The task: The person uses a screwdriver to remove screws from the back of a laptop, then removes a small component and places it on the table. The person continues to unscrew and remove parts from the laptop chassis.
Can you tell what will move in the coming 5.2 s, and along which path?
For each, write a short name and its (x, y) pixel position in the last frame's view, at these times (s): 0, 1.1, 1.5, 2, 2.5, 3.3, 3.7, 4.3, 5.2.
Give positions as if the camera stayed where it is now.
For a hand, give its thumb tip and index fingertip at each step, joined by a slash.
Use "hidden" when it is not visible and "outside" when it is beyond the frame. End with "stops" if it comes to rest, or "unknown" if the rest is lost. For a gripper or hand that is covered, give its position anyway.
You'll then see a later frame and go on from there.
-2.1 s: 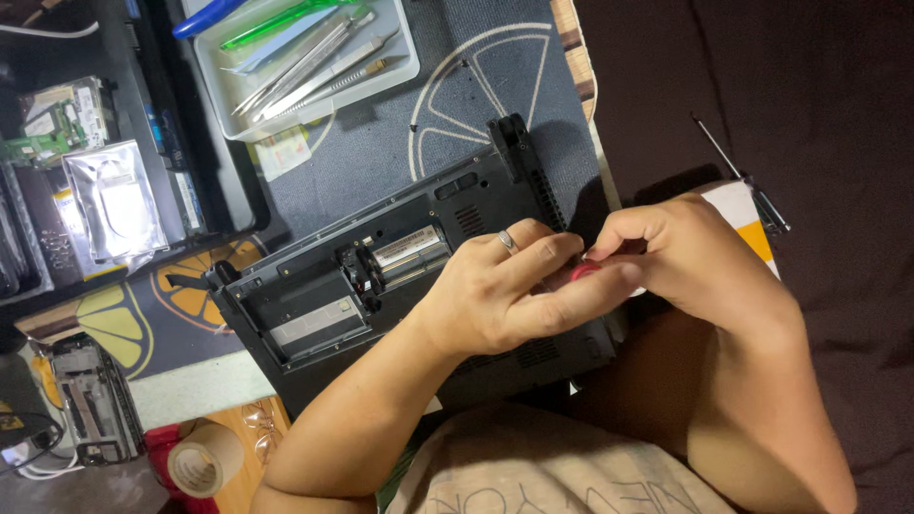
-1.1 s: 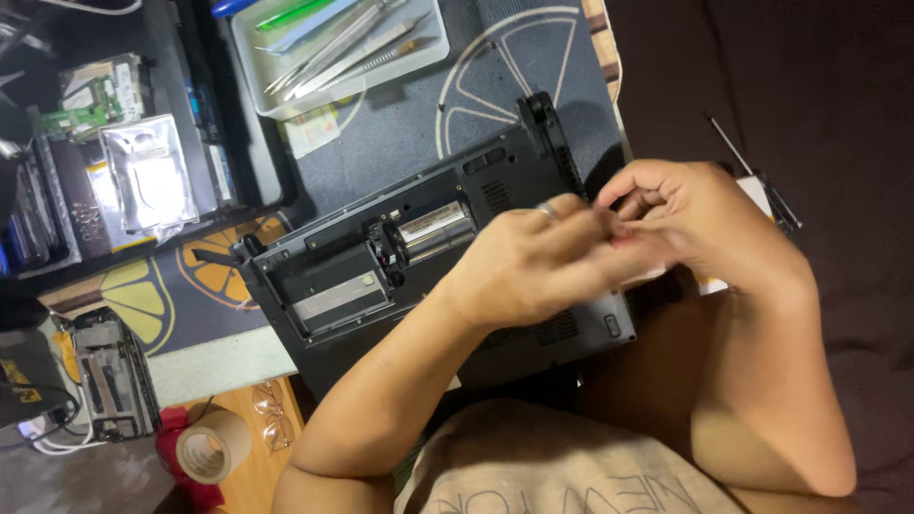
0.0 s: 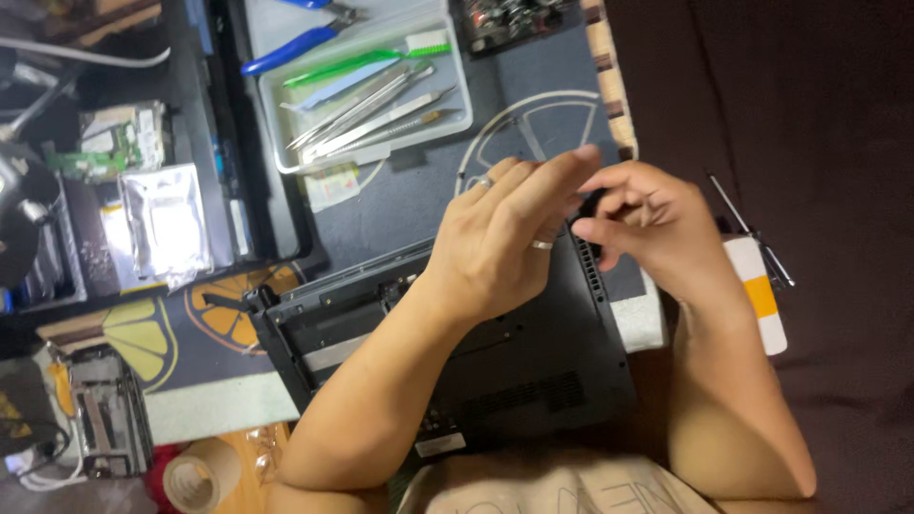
red-capped precision screwdriver: hidden (592, 211) (521, 181) (436, 146) (357, 113) (358, 106) (460, 150) (548, 193) hidden
left hand: (564, 201)/(563, 158) (583, 234)/(625, 198) (566, 190)/(545, 150) (581, 211)/(631, 168) (365, 116)/(263, 91) (376, 97)/(289, 81) (486, 146)/(402, 106) (567, 191)/(546, 161) (597, 194)/(570, 146)
right hand: (580, 231)/(578, 194) (579, 219)/(575, 198) (577, 230)/(575, 195) (582, 221)/(584, 197) (600, 206)/(592, 191) (480, 170)/(484, 158) (612, 170)/(614, 164) (576, 177)/(580, 172) (574, 186)/(577, 170)

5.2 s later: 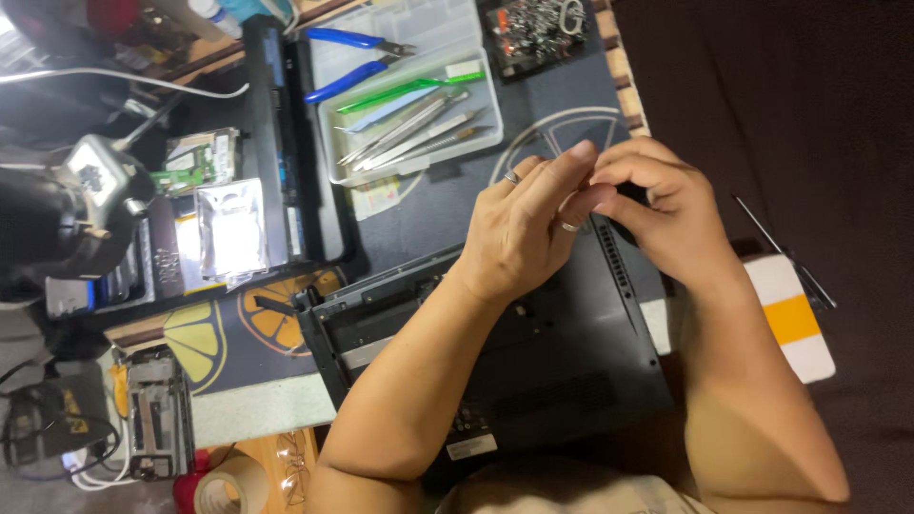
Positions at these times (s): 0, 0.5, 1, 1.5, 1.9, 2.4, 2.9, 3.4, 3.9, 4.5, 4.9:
red-capped precision screwdriver: hidden hidden hidden hidden (584, 172) (581, 183) (574, 188) (575, 182) (590, 165) (583, 166) (579, 166)
left hand: (607, 190)/(580, 141) (616, 193)/(608, 150) (608, 199)/(603, 160) (612, 202)/(609, 153) (616, 202)/(608, 151) (605, 199)/(594, 147) (594, 191)/(574, 151) (590, 188)/(568, 151) (600, 189)/(612, 145) (595, 182)/(602, 138) (590, 179)/(585, 125)
right hand: (589, 197)/(590, 182) (613, 194)/(597, 186) (599, 206)/(598, 191) (599, 212)/(594, 190) stops

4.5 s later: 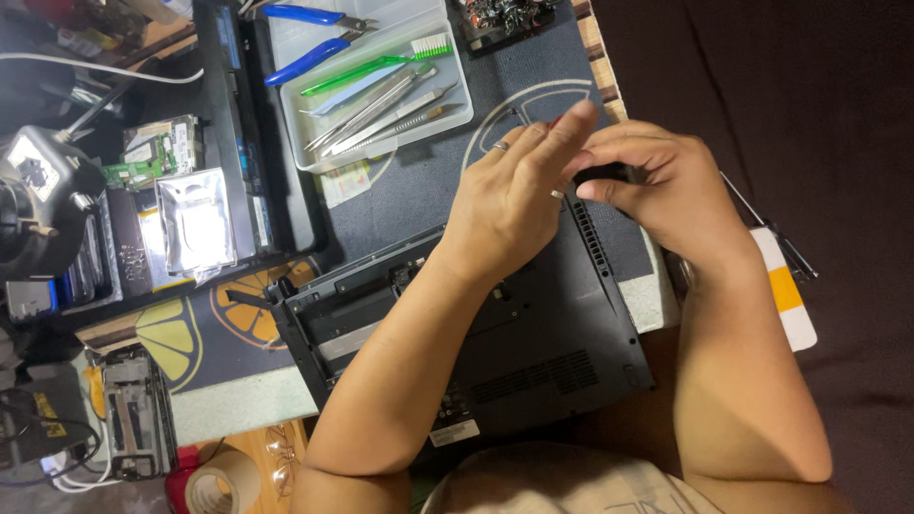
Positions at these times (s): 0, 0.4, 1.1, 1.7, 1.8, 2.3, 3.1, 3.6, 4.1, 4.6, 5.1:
red-capped precision screwdriver: (562, 139) (558, 139) (538, 144) (521, 148) (511, 147) (281, 146) (329, 150) (360, 148) (434, 127) (509, 163) (525, 156)
left hand: (576, 156)/(579, 107) (571, 152)/(561, 93) (571, 158)/(584, 104) (553, 161)/(504, 103) (544, 161)/(491, 98) (282, 128)/(219, 136) (335, 136)/(266, 133) (363, 137)/(293, 135) (466, 129)/(381, 84) (544, 179)/(487, 113) (556, 170)/(501, 121)
right hand: (580, 192)/(575, 165) (580, 188)/(574, 157) (581, 183)/(573, 161) (576, 186)/(566, 162) (575, 187)/(565, 163) (578, 177)/(577, 172) (559, 160)/(554, 142) (535, 154)/(530, 145) (616, 169)/(626, 169) (582, 184)/(611, 120) (575, 177)/(605, 115)

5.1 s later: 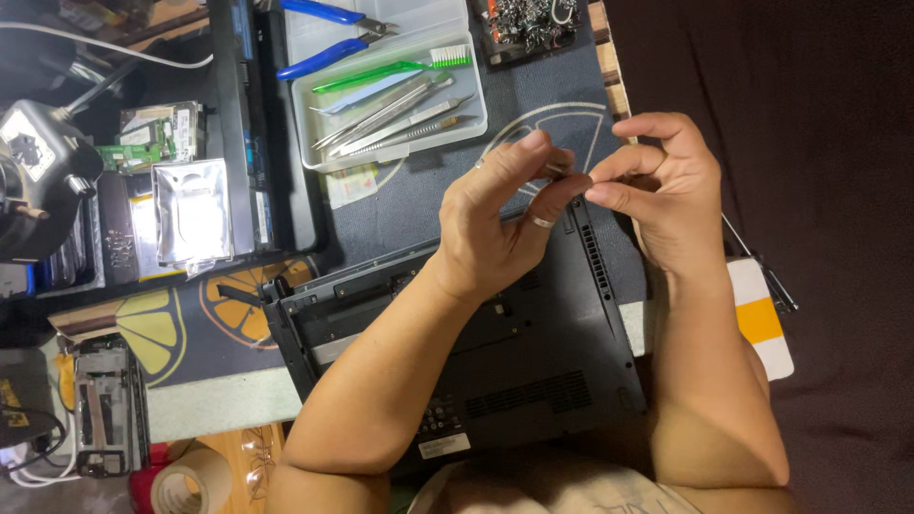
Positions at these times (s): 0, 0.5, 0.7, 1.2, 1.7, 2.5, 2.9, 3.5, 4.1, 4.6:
red-capped precision screwdriver: (554, 167) (563, 156) (579, 158) (591, 169) (593, 168) (591, 168) (598, 173) hidden hidden (530, 164)
left hand: (580, 182)/(538, 131) (600, 189)/(587, 134) (605, 193)/(602, 140) (593, 189)/(619, 152) (594, 192)/(622, 151) (589, 189)/(619, 150) (582, 191)/(624, 146) (577, 196)/(596, 148) (590, 202)/(621, 153) (558, 178)/(518, 120)
right hand: (589, 188)/(623, 128) (585, 197)/(597, 137) (589, 201)/(599, 145) (592, 198)/(596, 137) (589, 197)/(593, 137) (592, 198)/(593, 142) (590, 201)/(594, 144) (590, 200)/(592, 141) (592, 199)/(590, 145) (587, 213)/(593, 152)

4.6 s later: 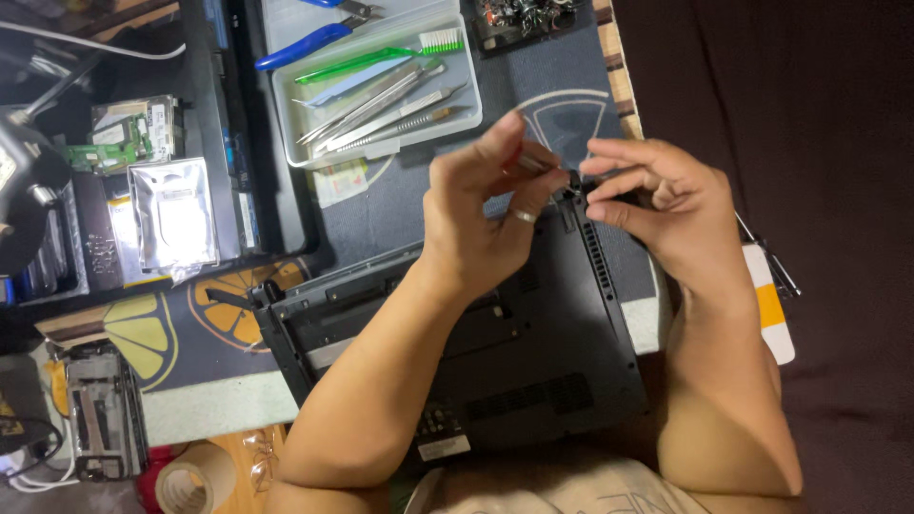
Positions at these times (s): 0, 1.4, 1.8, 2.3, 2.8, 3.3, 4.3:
red-capped precision screwdriver: (528, 161) (568, 155) (581, 156) (578, 158) hidden hidden hidden
left hand: (559, 175)/(516, 114) (588, 173)/(590, 122) (580, 185)/(611, 131) (572, 180)/(609, 134) (579, 179)/(594, 129) (587, 188)/(632, 133) (586, 177)/(626, 132)

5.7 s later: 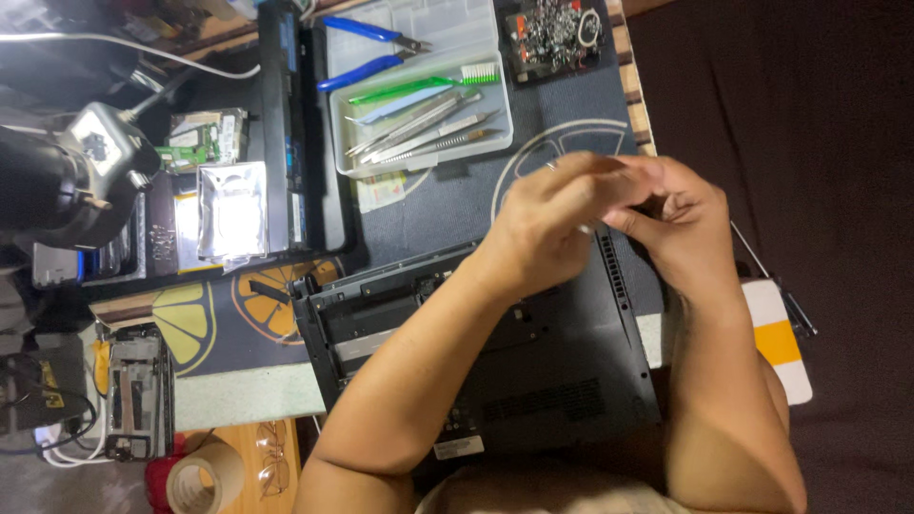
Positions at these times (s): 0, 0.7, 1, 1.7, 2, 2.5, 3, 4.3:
left hand: (592, 191)/(632, 168) (592, 172)/(622, 135) (602, 198)/(646, 168) (600, 171)/(642, 139) (606, 194)/(653, 163) (609, 196)/(665, 164) (602, 189)/(644, 159) (621, 181)/(655, 140)
right hand: (602, 211)/(608, 169) (605, 203)/(614, 164) (605, 200)/(614, 167) (604, 195)/(611, 162) (605, 194)/(613, 158) (608, 197)/(615, 156) (607, 196)/(613, 165) (605, 190)/(615, 162)

